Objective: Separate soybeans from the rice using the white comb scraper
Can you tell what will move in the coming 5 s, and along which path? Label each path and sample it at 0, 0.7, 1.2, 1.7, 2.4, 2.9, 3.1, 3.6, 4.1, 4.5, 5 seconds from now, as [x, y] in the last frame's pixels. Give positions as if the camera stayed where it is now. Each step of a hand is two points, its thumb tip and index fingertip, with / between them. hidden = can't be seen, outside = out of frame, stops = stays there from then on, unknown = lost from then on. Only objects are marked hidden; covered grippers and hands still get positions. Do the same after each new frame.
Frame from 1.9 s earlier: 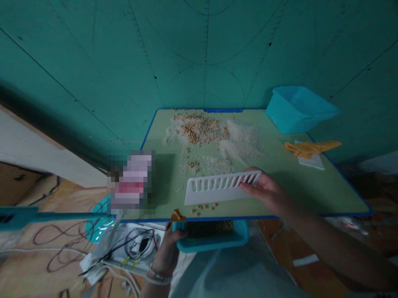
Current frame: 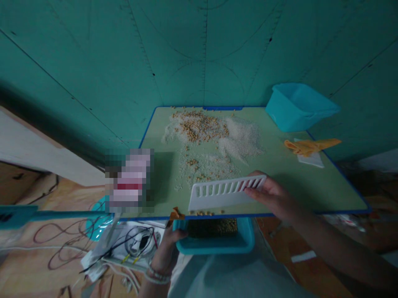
white comb scraper: [226, 193] [228, 204] [227, 206] [237, 163] [224, 169] [219, 175] [220, 176] [220, 185] [220, 187] [223, 186] [232, 199]
left hand: [188, 232]/[192, 218] [189, 234]/[194, 220] [188, 234]/[193, 219] [188, 234]/[189, 213] [188, 234]/[188, 213] [187, 234]/[187, 214] [187, 234]/[187, 212] [187, 233]/[189, 212] stops
right hand: [243, 189]/[243, 188] [247, 202]/[245, 202] [248, 203]/[246, 202] [251, 162]/[252, 157] [239, 166]/[237, 161] [235, 171]/[233, 167] [236, 173]/[234, 169] [236, 181]/[233, 176] [238, 183]/[235, 179] [240, 182]/[237, 178] [251, 196]/[248, 193]

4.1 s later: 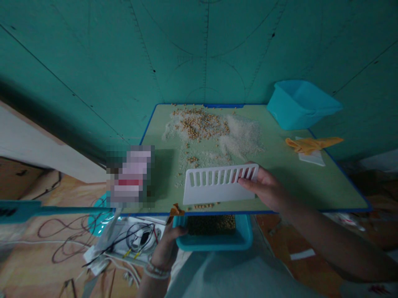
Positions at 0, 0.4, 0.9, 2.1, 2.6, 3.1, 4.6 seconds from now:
white comb scraper: [220, 184] [223, 183] [231, 196] [256, 181] [262, 196] [238, 178] [229, 193]
right hand: [237, 180]/[235, 176] [240, 179]/[237, 176] [250, 193]/[247, 191] [274, 179]/[269, 169] [280, 192]/[274, 183] [255, 176]/[253, 171] [246, 188]/[243, 184]

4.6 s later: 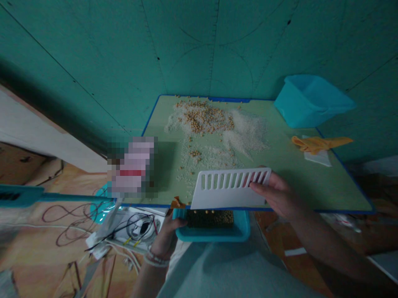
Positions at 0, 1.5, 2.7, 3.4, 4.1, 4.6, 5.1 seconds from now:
white comb scraper: [231, 189] [264, 154] [274, 179] [228, 196] [248, 183] [283, 164] [264, 145]
right hand: [249, 184]/[246, 180] [280, 155]/[284, 149] [292, 176]/[288, 168] [248, 196]/[244, 192] [264, 186]/[266, 178] [298, 166]/[304, 159] [278, 146]/[284, 144]

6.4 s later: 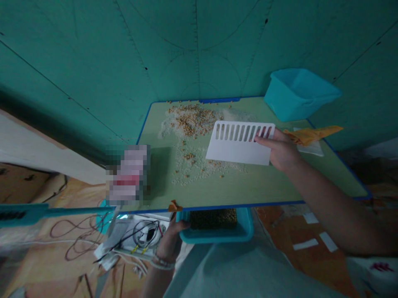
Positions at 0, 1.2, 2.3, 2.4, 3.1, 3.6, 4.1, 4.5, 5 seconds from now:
white comb scraper: [241, 142] [235, 158] [249, 175] [250, 176] [247, 191] [246, 183] [240, 163] [236, 176] [232, 178]
right hand: [253, 137]/[256, 132] [249, 150]/[251, 147] [265, 169]/[265, 162] [266, 169]/[265, 162] [263, 183]/[259, 180] [262, 179]/[261, 173] [256, 160]/[258, 155] [253, 169]/[252, 164] [248, 172]/[246, 170]

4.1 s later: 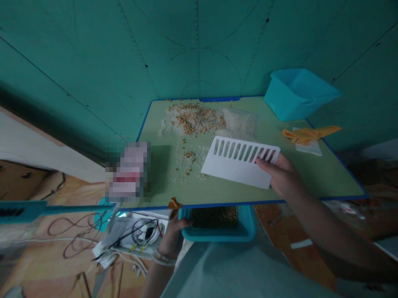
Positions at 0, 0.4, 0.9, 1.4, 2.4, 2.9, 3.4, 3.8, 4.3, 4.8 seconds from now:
white comb scraper: [240, 161] [236, 174] [231, 175] [237, 169] [217, 158] [212, 165] [214, 180] [217, 182] [211, 177] [220, 177]
teal plastic tub with soybeans: [217, 223] [209, 219] [210, 221] [211, 220] [206, 220] stops
left hand: [192, 223]/[193, 202] [185, 219]/[187, 205] [186, 220]/[189, 202] [187, 219]/[190, 203] [182, 223]/[184, 204] [182, 221]/[184, 205] [182, 220]/[184, 205] [183, 220]/[185, 208] [184, 220]/[186, 208] [185, 220]/[186, 203]
right hand: [256, 158]/[258, 153] [253, 167]/[251, 162] [248, 170]/[246, 168] [252, 165]/[253, 160] [228, 153]/[230, 148] [225, 160]/[225, 156] [229, 174]/[228, 171] [232, 174]/[230, 170] [226, 178]/[224, 177] [232, 181]/[232, 180]

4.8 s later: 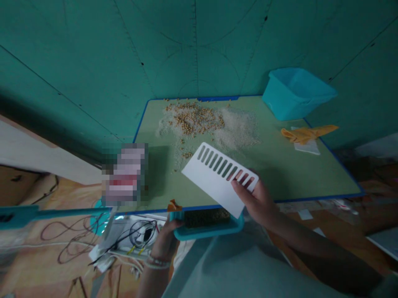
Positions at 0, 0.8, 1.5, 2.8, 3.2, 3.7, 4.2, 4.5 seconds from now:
white comb scraper: [220, 178] [270, 132] [283, 153] [235, 176] [240, 177] [247, 143] [225, 129] [204, 134]
right hand: [232, 182]/[232, 180] [279, 140]/[286, 135] [296, 153]/[304, 144] [250, 171]/[249, 166] [257, 172]/[255, 167] [260, 141]/[263, 136] [239, 129]/[243, 122] [213, 128]/[218, 123]

